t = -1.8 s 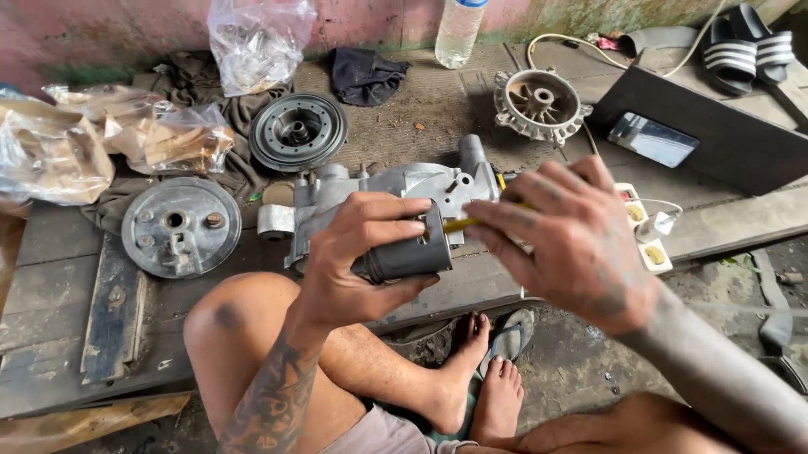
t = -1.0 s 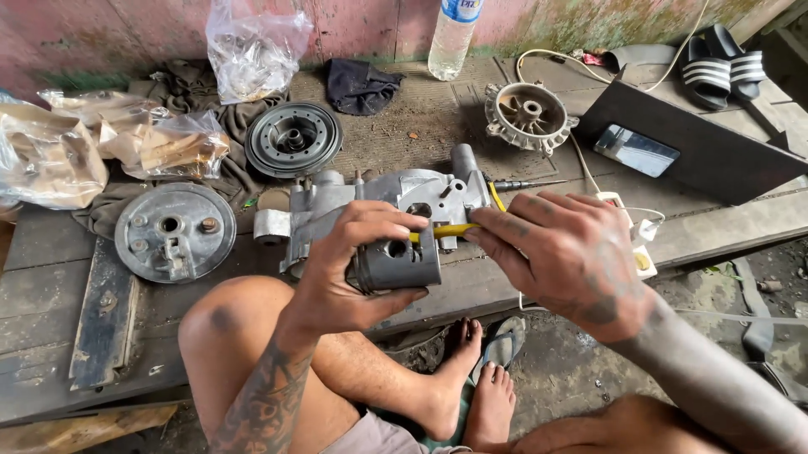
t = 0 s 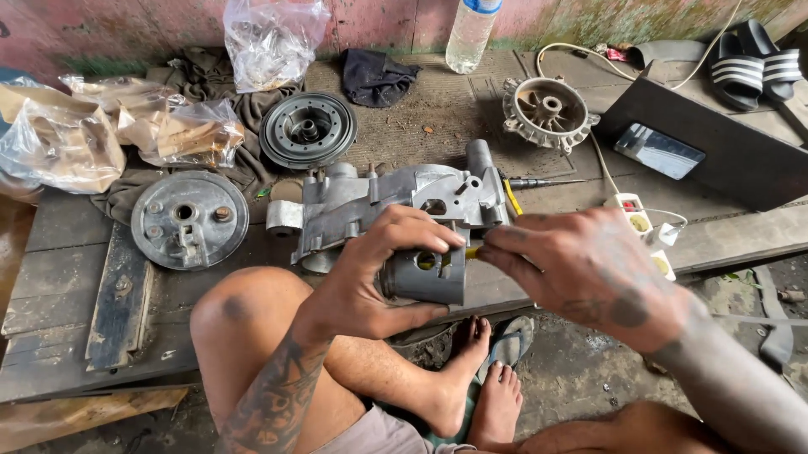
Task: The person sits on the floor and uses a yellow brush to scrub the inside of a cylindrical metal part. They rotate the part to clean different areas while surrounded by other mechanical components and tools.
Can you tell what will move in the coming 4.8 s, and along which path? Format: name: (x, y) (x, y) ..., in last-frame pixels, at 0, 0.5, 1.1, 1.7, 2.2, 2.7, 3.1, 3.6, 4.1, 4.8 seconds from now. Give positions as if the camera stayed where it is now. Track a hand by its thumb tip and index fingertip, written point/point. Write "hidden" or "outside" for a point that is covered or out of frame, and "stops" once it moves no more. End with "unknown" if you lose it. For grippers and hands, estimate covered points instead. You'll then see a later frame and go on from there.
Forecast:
gray metal piston: (423, 269) (406, 249) (416, 249) (409, 246) (403, 245) (413, 251) (395, 251) (405, 264) (413, 266) (405, 258)
yellow brush: (492, 252) (500, 240) (495, 240) (511, 229) (506, 232) (505, 232) (493, 239) (497, 234) (506, 253) (493, 263)
left hand: (449, 308)/(441, 251) (423, 284)/(411, 211) (397, 250)/(417, 212) (396, 259)/(409, 215) (384, 254)/(404, 211) (415, 268)/(416, 221) (397, 276)/(401, 220) (416, 293)/(414, 237) (424, 302)/(419, 239) (419, 294)/(411, 228)
right hand: (483, 257)/(493, 254) (472, 245)/(474, 214) (463, 238)/(493, 242) (484, 215)/(526, 229) (498, 208)/(550, 232) (472, 218)/(517, 240) (490, 230)/(495, 220) (485, 239)/(505, 237) (510, 255)/(527, 242) (486, 277)/(494, 246)

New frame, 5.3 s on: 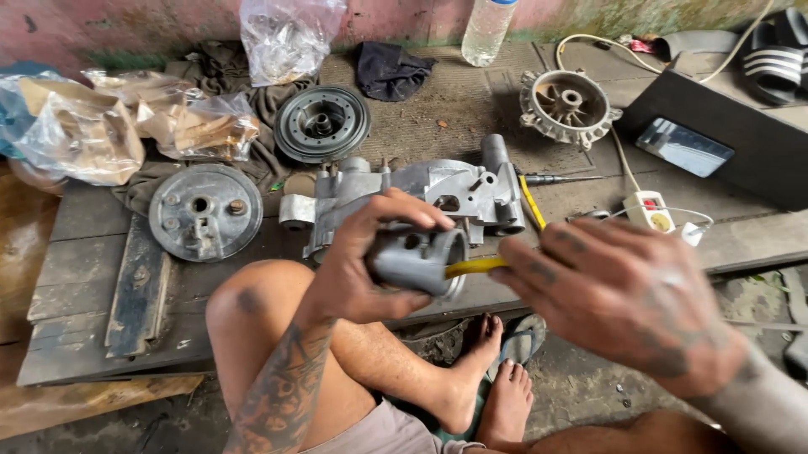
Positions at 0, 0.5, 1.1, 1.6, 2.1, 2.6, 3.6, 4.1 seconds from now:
gray metal piston: (417, 260) (423, 244) (406, 231) (393, 223) (421, 246) (419, 243) (434, 241) (447, 236)
yellow brush: (505, 262) (521, 228) (524, 219) (509, 203) (518, 220) (531, 217) (537, 225) (543, 228)
left hand: (428, 298)/(428, 224) (438, 273)/(427, 210) (405, 246)/(398, 201) (407, 245)/(392, 194) (408, 205)/(431, 208) (383, 228)/(415, 210) (405, 234)/(439, 211) (411, 205)/(443, 205)
right hand: (499, 272)/(505, 250) (494, 221)/(524, 226) (515, 221)/(525, 195) (514, 204)/(525, 182) (489, 212)/(531, 217) (519, 203)/(570, 206) (513, 216)/(566, 228) (511, 213)/(551, 236)

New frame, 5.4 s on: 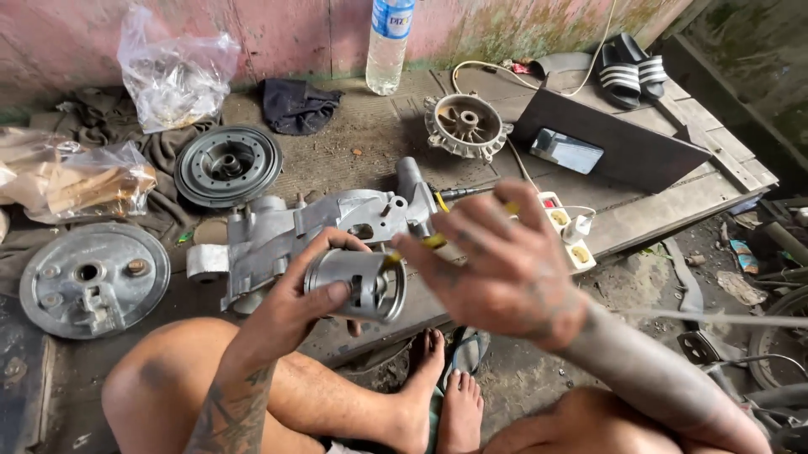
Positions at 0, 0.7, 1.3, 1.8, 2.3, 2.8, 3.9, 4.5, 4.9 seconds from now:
gray metal piston: (357, 285) (353, 288) (337, 263) (337, 270) (335, 278) (335, 266) (346, 277) (343, 262) (342, 269)
left hand: (350, 285)/(364, 258) (363, 340)/(360, 254) (347, 312)/(334, 232) (348, 321)/(328, 233) (351, 333)/(336, 242) (340, 307)/(346, 252) (360, 322)/(344, 238) (369, 295)/(341, 226) (366, 308)/(343, 232)
right hand: (394, 237)/(422, 244) (404, 249)/(406, 242) (428, 221)/(435, 207) (437, 230)/(437, 219) (419, 233)/(429, 226) (413, 231)/(449, 246) (436, 233)/(439, 216) (410, 235)/(407, 222) (416, 222)/(434, 233)

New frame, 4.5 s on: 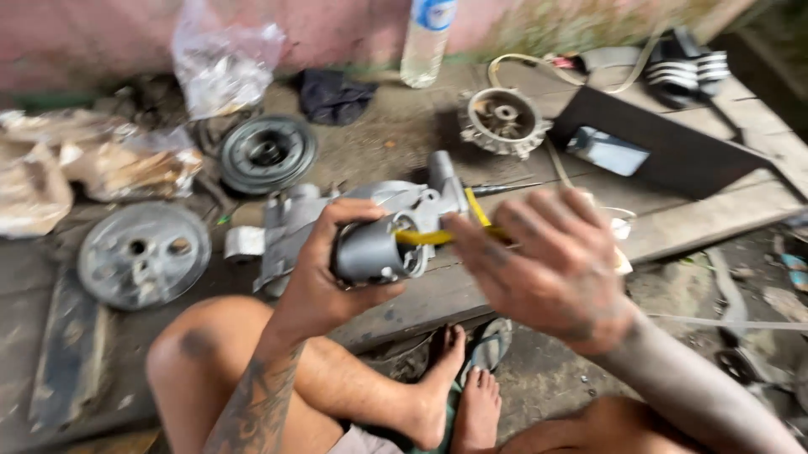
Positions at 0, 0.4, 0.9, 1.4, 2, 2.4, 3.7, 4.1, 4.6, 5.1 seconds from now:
gray metal piston: (377, 251) (376, 258) (375, 258) (375, 256) (378, 247) (368, 250) (358, 244) (359, 246) (380, 255) (387, 266)
yellow brush: (461, 235) (472, 232) (471, 227) (470, 240) (470, 234) (450, 234) (471, 223) (472, 225) (458, 240) (459, 254)
left hand: (401, 285)/(377, 216) (397, 296)/(379, 222) (399, 293)/(378, 223) (397, 293)/(374, 219) (400, 284)/(375, 209) (390, 287)/(362, 215) (382, 277)/(352, 213) (382, 281)/(355, 214) (399, 294)/(376, 219) (409, 307)/(395, 231)
right hand: (445, 229)/(443, 216) (452, 215)/(469, 228) (454, 230)/(464, 215) (453, 220)/(453, 228) (459, 228)/(463, 223) (436, 225)/(463, 238) (457, 204)/(508, 227) (463, 205)/(520, 216) (444, 236)/(441, 217) (438, 256)/(432, 237)

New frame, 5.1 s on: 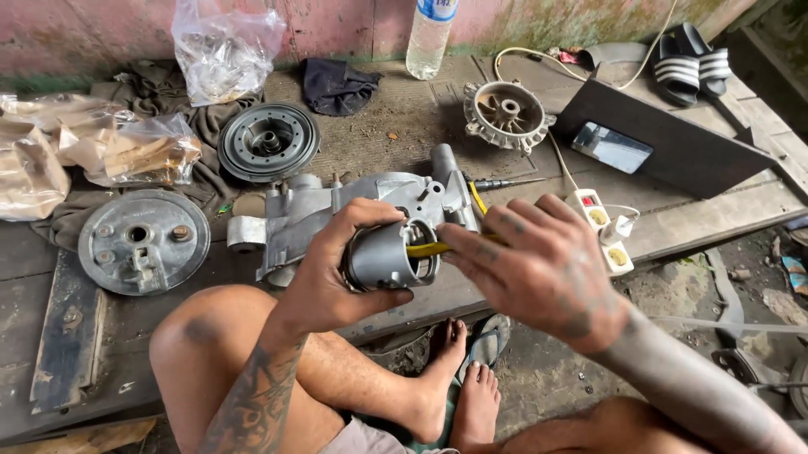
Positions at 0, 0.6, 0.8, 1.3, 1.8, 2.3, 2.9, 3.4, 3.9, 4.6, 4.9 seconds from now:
gray metal piston: (391, 256) (390, 260) (390, 262) (387, 262) (393, 257) (394, 258) (375, 242) (397, 254) (391, 266) (378, 256) (368, 262)
yellow brush: (465, 245) (468, 253) (465, 256) (464, 259) (466, 259) (464, 267) (478, 235) (478, 245) (498, 256) (456, 262) (472, 243)
left hand: (413, 298)/(400, 220) (407, 290)/(397, 231) (403, 290)/(400, 240) (401, 288)/(397, 238) (413, 299)/(406, 226) (409, 301)/(409, 224) (393, 284)/(384, 208) (416, 294)/(405, 218) (398, 277)/(406, 227) (372, 230)/(383, 225) (349, 262)/(368, 224)
right hand: (443, 247)/(437, 228) (457, 258)/(475, 256) (450, 261)/(473, 267) (451, 263)/(475, 270) (450, 265)/(472, 259) (449, 278)/(460, 261) (484, 232)/(489, 220) (458, 256)/(463, 227) (496, 269)/(505, 259) (458, 263)/(448, 244) (448, 227)/(511, 262)

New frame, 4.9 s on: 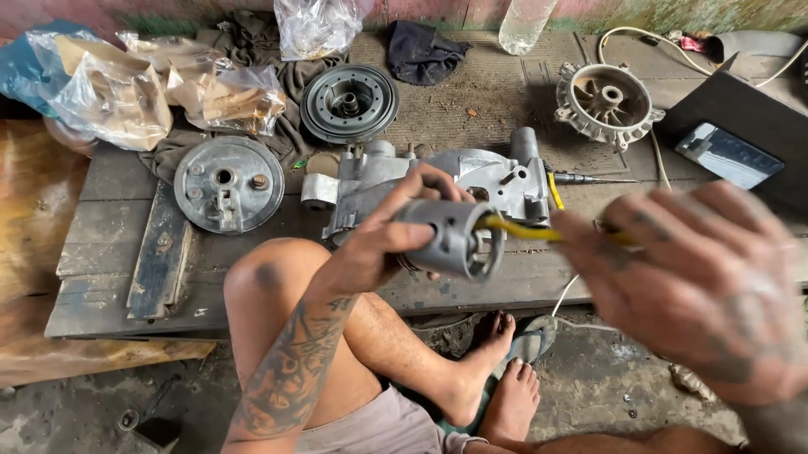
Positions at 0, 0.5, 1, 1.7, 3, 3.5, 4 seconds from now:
gray metal piston: (448, 238) (469, 229) (473, 240) (465, 239) (453, 233) (457, 236) (450, 228)
yellow brush: (568, 236) (575, 226) (561, 238) (577, 261) (556, 262) (566, 265) (598, 205)
left hand: (431, 234)/(453, 198) (451, 206)/(470, 202) (467, 234)/(484, 210) (448, 244)/(470, 205) (423, 251)/(446, 201) (435, 244)/(455, 197) (418, 216)/(448, 187)
right hand: (543, 214)/(612, 265) (561, 234)/(573, 214) (542, 253)/(550, 237) (565, 268)/(576, 246) (562, 290)/(557, 258) (575, 288)/(563, 257) (629, 215)/(622, 166)

